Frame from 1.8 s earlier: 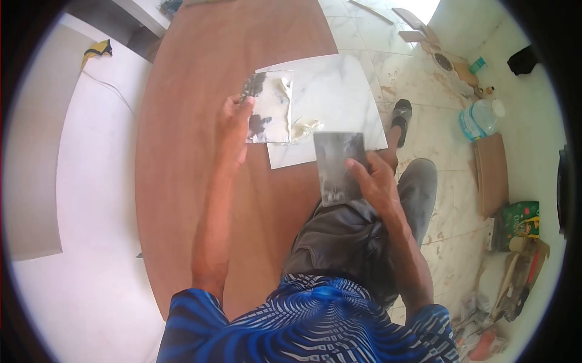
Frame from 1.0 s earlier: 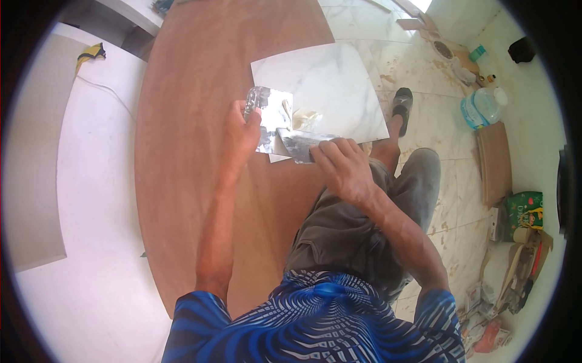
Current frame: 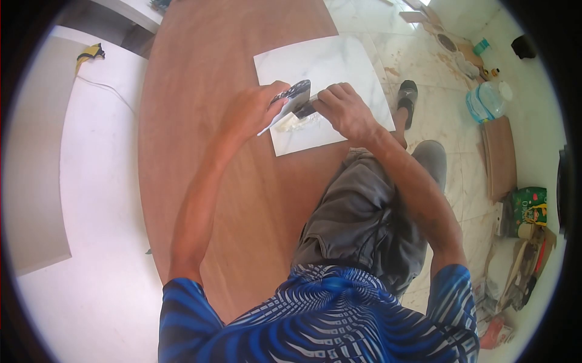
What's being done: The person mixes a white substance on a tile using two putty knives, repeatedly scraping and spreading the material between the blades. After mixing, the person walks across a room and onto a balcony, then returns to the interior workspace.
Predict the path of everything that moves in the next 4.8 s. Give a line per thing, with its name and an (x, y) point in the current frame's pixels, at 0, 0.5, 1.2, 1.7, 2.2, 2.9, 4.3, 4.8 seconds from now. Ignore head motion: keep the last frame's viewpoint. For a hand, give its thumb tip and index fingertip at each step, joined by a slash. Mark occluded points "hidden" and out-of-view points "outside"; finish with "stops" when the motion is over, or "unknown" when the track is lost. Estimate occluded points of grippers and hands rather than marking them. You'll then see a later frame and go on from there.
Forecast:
putty-stained metal scraper blade: (287, 104) (288, 100) (235, 155) (238, 163) (238, 162) (242, 160) stops
dark steel scraper blade: (307, 107) (340, 95) (292, 152) (294, 125) (320, 99) (310, 113) (292, 124) (288, 129)
lump of white putty: (293, 122) (304, 117) (304, 117) (302, 112) (305, 111) (284, 128) (270, 140) (268, 143)
left hand: (284, 101)/(285, 91) (277, 103)/(277, 98) (221, 156)/(223, 154) (223, 164)/(226, 163) (223, 163)/(225, 163) (228, 157)/(232, 160) stops
right hand: (329, 114)/(323, 107) (357, 100)/(354, 97) (287, 167)/(286, 160) (281, 137)/(282, 129) (321, 91)/(327, 95) (320, 118)/(316, 108) (297, 118)/(301, 128) (292, 120)/(302, 133)

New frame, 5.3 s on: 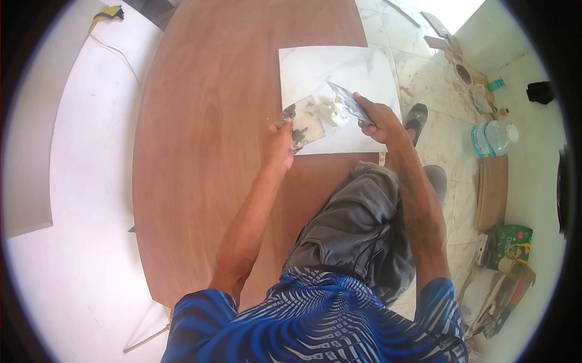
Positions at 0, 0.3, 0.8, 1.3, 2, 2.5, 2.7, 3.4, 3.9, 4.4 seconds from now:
putty-stained metal scraper blade: (305, 123) (310, 123) (313, 125) (302, 109) (308, 125) (312, 105) (338, 101) (343, 94) (348, 104) (348, 97)
dark steel scraper blade: (350, 103) (335, 103) (341, 132) (365, 140) (333, 129) (347, 115) (348, 112) (389, 113) (407, 118) (387, 101)
lump of white putty: (329, 110) (325, 105) (326, 114) (335, 119) (343, 116) (344, 110) (351, 120) (359, 112) (382, 114) (383, 109)
left hand: (290, 118)/(292, 121) (299, 119)/(301, 125) (303, 118)/(301, 121) (288, 100)/(286, 103) (302, 111)/(295, 107) (307, 94)/(304, 87) (335, 95)/(337, 84) (333, 95)/(332, 89) (333, 112)/(337, 110) (331, 102)/(330, 100)
right hand: (358, 94)/(362, 112) (340, 94)/(338, 111) (347, 119)/(342, 131) (374, 146)/(380, 147) (349, 148)/(348, 146) (363, 123)/(363, 122) (362, 119)/(364, 120) (404, 124)/(403, 121) (420, 130)/(418, 124) (406, 117)/(404, 113)

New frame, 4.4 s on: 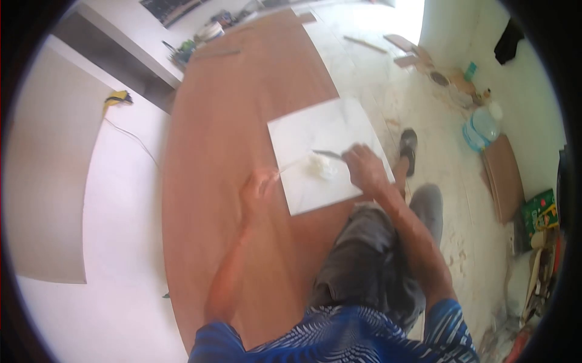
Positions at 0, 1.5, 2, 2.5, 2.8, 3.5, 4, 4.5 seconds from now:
putty-stained metal scraper blade: (287, 168) (293, 170) (300, 166) (289, 151) (291, 153) (274, 163) (292, 193) (290, 196)
dark steel scraper blade: (329, 155) (333, 163) (334, 164) (338, 181) (330, 148) (341, 154) (375, 139) (375, 153)
white marble-look square tile: (327, 152) (327, 152) (327, 152) (327, 152) (327, 152) (327, 152) (326, 155) (311, 163)
left hand: (275, 176)/(272, 175) (282, 165)/(283, 168) (290, 160)/(292, 164) (279, 145)/(279, 149) (283, 144)/(277, 142) (256, 157)/(262, 159) (277, 188)/(285, 187) (278, 188)/(284, 186)
right hand: (351, 162)/(347, 160) (340, 147)/(337, 158) (342, 147)/(333, 158) (342, 163)/(342, 174) (347, 153)/(345, 150) (351, 150)/(353, 151) (383, 134)/(381, 140) (383, 144)/(378, 150)

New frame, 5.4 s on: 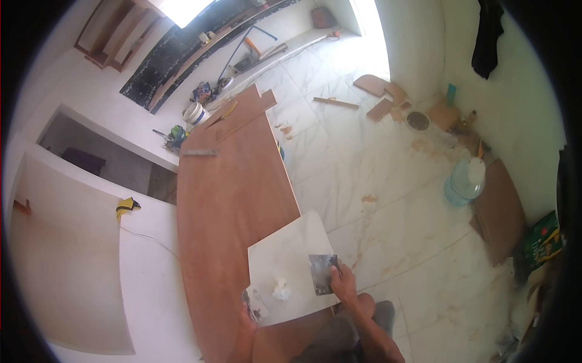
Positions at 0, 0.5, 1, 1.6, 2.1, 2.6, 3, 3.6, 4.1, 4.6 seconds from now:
putty-stained metal scraper blade: (256, 304) (218, 306) (193, 152) (212, 51) (213, 32) (217, 32) (215, 33) (208, 25) (205, 30) (216, 26)
dark steel scraper blade: (324, 273) (356, 261) (317, 48) outside outside outside (246, 4) (232, 10) (230, 11) (241, 10)
white marble-look square tile: (291, 270) (260, 251) (243, 78) (246, 17) (236, 11) (234, 12) (229, 18) (217, 19) (218, 21) (229, 18)
lump of white putty: (281, 289) (237, 293) (217, 90) (236, 15) (231, 8) (228, 10) (225, 15) (216, 16) (214, 19) (224, 17)
left hand: (244, 303)/(250, 298) (197, 304)/(211, 294) (172, 152)/(187, 145) (198, 52)/(208, 50) (202, 33)/(209, 33) (207, 32)/(211, 34) (208, 33)/(211, 36) (203, 25)/(205, 27) (200, 31)/(202, 31) (211, 25)/(212, 26)
right hand: (334, 268)/(337, 272) (382, 250)/(391, 273) (328, 24)/(341, 38) outside outside outside outside/(249, 1) (231, 5)/(234, 7) (230, 7)/(232, 9) (241, 6)/(243, 7)

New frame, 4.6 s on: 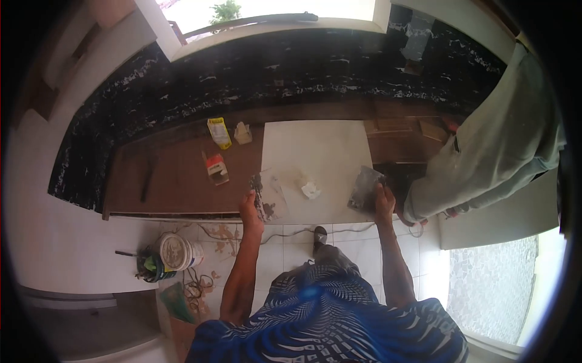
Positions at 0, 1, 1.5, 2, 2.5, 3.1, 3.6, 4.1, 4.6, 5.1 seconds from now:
putty-stained metal scraper blade: (269, 195) (276, 152) stops
dark steel scraper blade: (366, 190) (353, 150) (350, 142) (335, 146) stops
white marble-look square tile: (316, 171) (313, 135) stops
lump of white putty: (309, 188) (307, 145) stops
left hand: (253, 191)/(256, 188) (263, 146)/(266, 146) (263, 147)/(266, 147) (268, 146)/(268, 150) (255, 171)/(257, 173) (267, 170)/(270, 173) (272, 178)/(270, 177) (259, 173)/(260, 170) (261, 168)/(262, 166) (263, 169)/(261, 170)
right hand: (379, 184)/(377, 185) (360, 142)/(361, 147) (357, 135)/(360, 143) (341, 138)/(346, 140) (348, 130)/(349, 123) (315, 168)/(317, 169) (275, 169)/(277, 174) (273, 162)/(268, 166) (272, 154)/(266, 158) (271, 157)/(267, 160)

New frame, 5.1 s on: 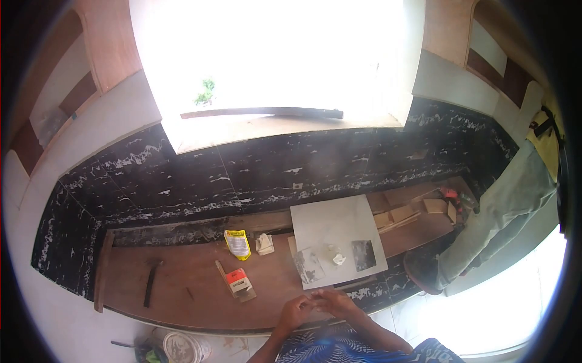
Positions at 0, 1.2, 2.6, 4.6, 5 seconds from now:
left hand: (314, 305)/(311, 305) (312, 300)/(309, 302) (370, 334)/(365, 333) (461, 346)/(456, 345) (472, 343)/(470, 340)
right hand: (322, 292)/(315, 293) (321, 288)/(313, 292) (388, 333)/(381, 332) outside outside

